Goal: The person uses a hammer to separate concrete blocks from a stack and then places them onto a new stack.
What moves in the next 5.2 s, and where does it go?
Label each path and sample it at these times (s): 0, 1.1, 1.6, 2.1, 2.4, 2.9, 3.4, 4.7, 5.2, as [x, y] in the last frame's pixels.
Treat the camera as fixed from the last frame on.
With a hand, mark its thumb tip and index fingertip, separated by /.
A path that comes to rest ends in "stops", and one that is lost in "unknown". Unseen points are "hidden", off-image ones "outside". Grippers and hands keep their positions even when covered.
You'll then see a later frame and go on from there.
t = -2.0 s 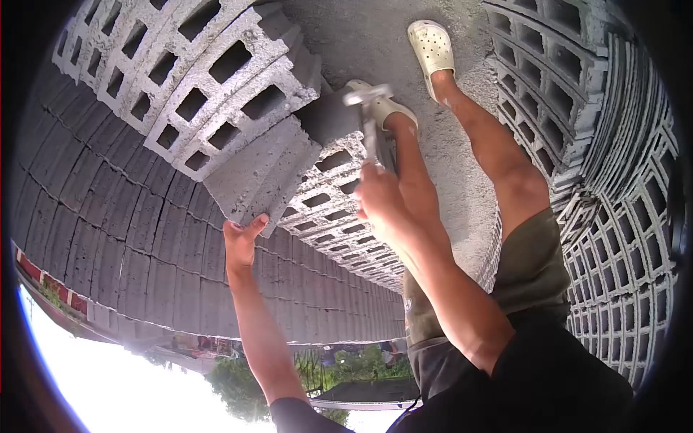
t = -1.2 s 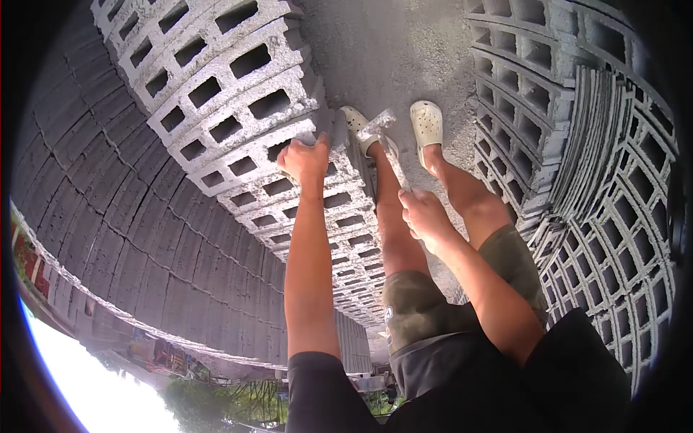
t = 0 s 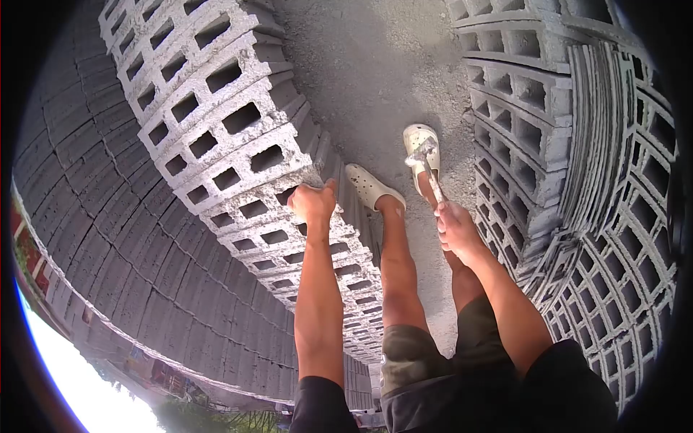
metal hammer: [428, 173] [354, 220] [327, 196] [325, 199] [391, 169] [413, 176] [419, 167] [426, 157] [426, 163]
gray hollow concrete block: [256, 208] [273, 215] [268, 216] [267, 216] [274, 207] [259, 207] stops
left hand: [332, 182]/[314, 195] [268, 236]/[258, 228] [265, 241]/[253, 228] [269, 238]/[256, 230] [290, 216]/[269, 221] [328, 186]/[295, 197] [344, 210]/[328, 220] [311, 264]/[297, 251] [307, 268]/[292, 255]
right hand: [440, 206]/[438, 218] [347, 251]/[343, 264] [326, 234]/[326, 246] [323, 244]/[325, 254] [375, 222]/[373, 231] [415, 221]/[414, 234] [416, 208]/[414, 224] [419, 194]/[406, 209] [414, 209]/[402, 225]

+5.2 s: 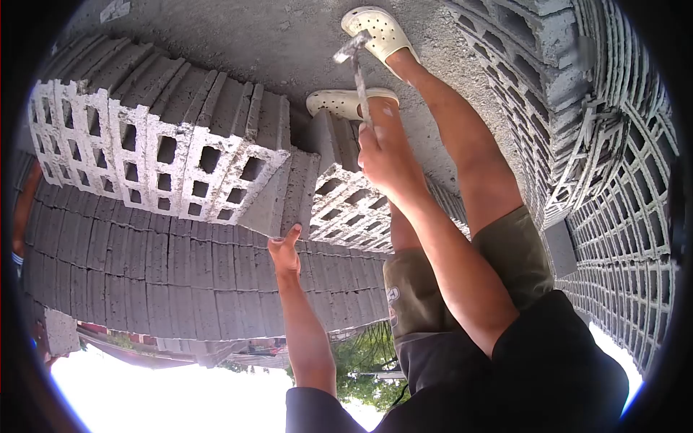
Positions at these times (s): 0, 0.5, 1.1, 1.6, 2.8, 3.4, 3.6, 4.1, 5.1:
metal hammer: [356, 65] [317, 138] [323, 126] [309, 93] [358, 121] [369, 115] [374, 112] [320, 92] [368, 153]
gray hollow concrete block: hidden hidden hidden hidden [300, 212] [300, 212] [300, 212] [300, 212] [315, 217]
left hand: [299, 228]/[285, 220] [298, 227]/[284, 218] [300, 228]/[282, 215] [301, 186]/[291, 184] [290, 228]/[277, 220] [319, 147]/[314, 161] [316, 146]/[306, 163] [358, 161]/[335, 175] [334, 250]/[319, 241]
right hand: [365, 129]/[363, 152] [335, 198]/[339, 196] [338, 178]/[344, 182] [338, 140]/[341, 161] [385, 154]/[398, 161] [402, 154]/[421, 157] [403, 148]/[423, 157] [403, 178]/[395, 147] [372, 190]/[371, 200]

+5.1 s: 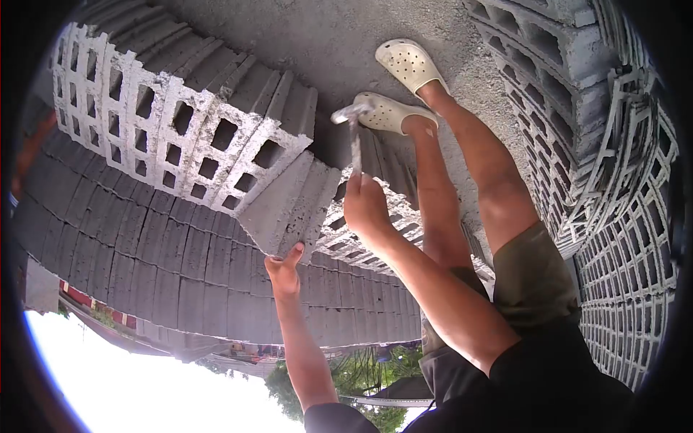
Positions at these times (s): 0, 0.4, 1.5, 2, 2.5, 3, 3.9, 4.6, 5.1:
metal hammer: [354, 130] [511, 43] [433, 81] [398, 152] [442, 128] [427, 115] [417, 170] [454, 150] [441, 166]
gray hollow concrete block: [288, 206] [286, 208] [286, 191] [272, 209] stops
gray hollow concrete block: [336, 208] [336, 208] [336, 208] [336, 208] [315, 208] [324, 210] [337, 208] [337, 205] [319, 202]
left hand: [301, 246]/[287, 232] [299, 249]/[284, 235] [309, 198]/[298, 203] [320, 174]/[299, 192] [374, 161]/[361, 182] [372, 192]/[359, 197] [363, 248]/[349, 244] [362, 251]/[350, 248] [378, 166]/[363, 180]
right hand: [353, 174]/[352, 188] [465, 95]/[447, 109] [428, 149]/[422, 164] [416, 187]/[426, 198] [455, 167]/[464, 174] [444, 150]/[443, 170] [420, 209]/[421, 228] [454, 209]/[453, 216] [461, 216]/[466, 221]

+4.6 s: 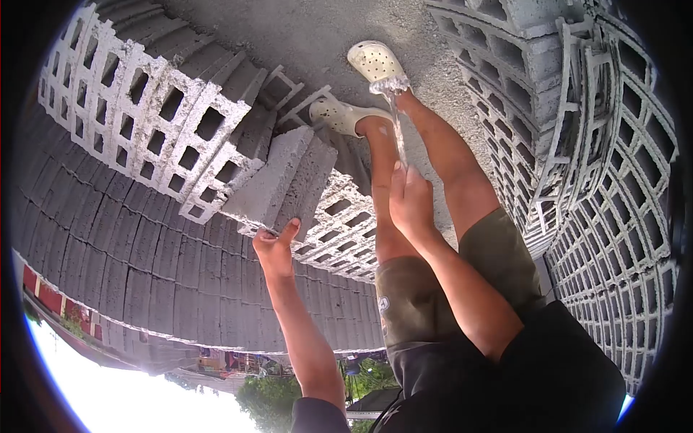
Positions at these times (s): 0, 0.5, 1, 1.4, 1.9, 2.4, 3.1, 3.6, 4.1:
metal hammer: [394, 108] [381, 127] [404, 133] [409, 152] [401, 163] [408, 151] [401, 161] [402, 173] [405, 154]
gray hollow concrete block: [278, 184] [262, 185] stops
gray hollow concrete block: [323, 211] [323, 211] [323, 211] [323, 211] [323, 211] [323, 211] [323, 211] [323, 211] [307, 206]
left hand: [297, 225]/[286, 223] [320, 140]/[306, 157] [328, 171]/[299, 184] [344, 170]/[321, 180] [227, 212]/[204, 208] [214, 220]/[209, 221] [271, 222]/[261, 222] [343, 177]/[320, 185] [343, 161]/[324, 180]
right hand: [396, 170]/[398, 182] [406, 179]/[414, 189] [426, 177]/[439, 184] [423, 189]/[436, 195] [416, 199]/[429, 203] [424, 192]/[434, 191] [413, 199]/[423, 205] [418, 204]/[430, 206] [418, 190]/[426, 193]

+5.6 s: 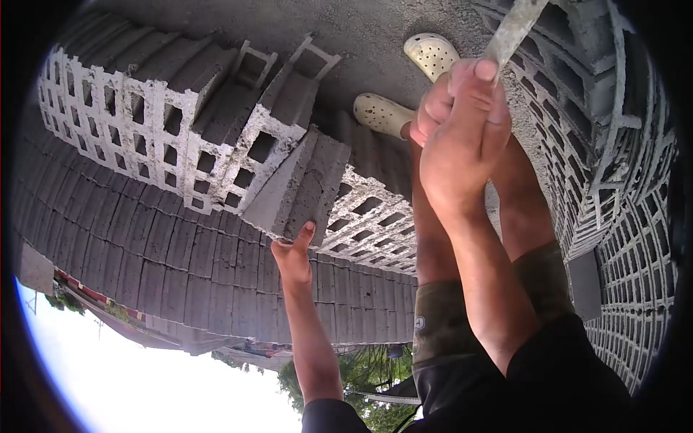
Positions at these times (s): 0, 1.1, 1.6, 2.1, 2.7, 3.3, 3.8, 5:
metal hammer: [514, 30] [469, 75] [489, 49] [423, 47] [422, 142] [446, 154] [413, 151] [442, 86]
gray hollow concrete block: [295, 189] [294, 189] [294, 188] [292, 183] [279, 193] [276, 199] stops
gray hollow concrete block: [338, 204] [338, 204] [338, 204] [338, 204] [338, 204] [309, 210] [325, 200] [327, 198]
left hand: [312, 224]/[300, 211] [310, 224]/[297, 213] [312, 222]/[297, 210] [312, 218]/[300, 212] [324, 166]/[308, 173] [364, 168]/[350, 181] [351, 230]/[342, 230] [352, 227]/[344, 232]
right hand: [493, 61]/[455, 101] [427, 128]/[410, 159] [484, 80]/[453, 110] [421, 96]/[415, 139] [442, 176]/[436, 174] [457, 195]/[464, 205] [433, 190]/[438, 192] [440, 146]/[440, 158]

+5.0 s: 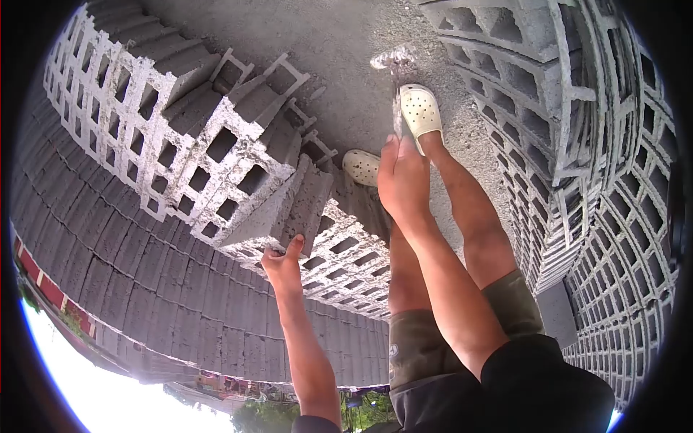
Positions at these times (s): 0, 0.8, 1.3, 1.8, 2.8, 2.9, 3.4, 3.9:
metal hammer: [395, 84] [414, 193] [466, 176] [377, 197] [398, 199] [406, 186] [419, 225] [443, 214]
gray hollow concrete block: [278, 214] [255, 233] stops
gray hollow concrete block: [316, 238] [316, 238] [307, 262] [316, 283] [314, 272] [309, 263] [291, 252] [290, 254]
left hand: [299, 237]/[291, 243] [355, 212]/[327, 219] [350, 201]/[336, 217] [329, 300]/[315, 287] [330, 297]/[317, 286] [331, 284]/[317, 277] [344, 206]/[322, 219] [378, 227]/[351, 238]
right hand: [392, 142]/[393, 159] [428, 234]/[434, 239] [468, 211]/[472, 215] [384, 237]/[386, 245] [404, 248]/[413, 238] [412, 242]/[420, 243] [442, 257]/[449, 257] [459, 243]/[463, 243]

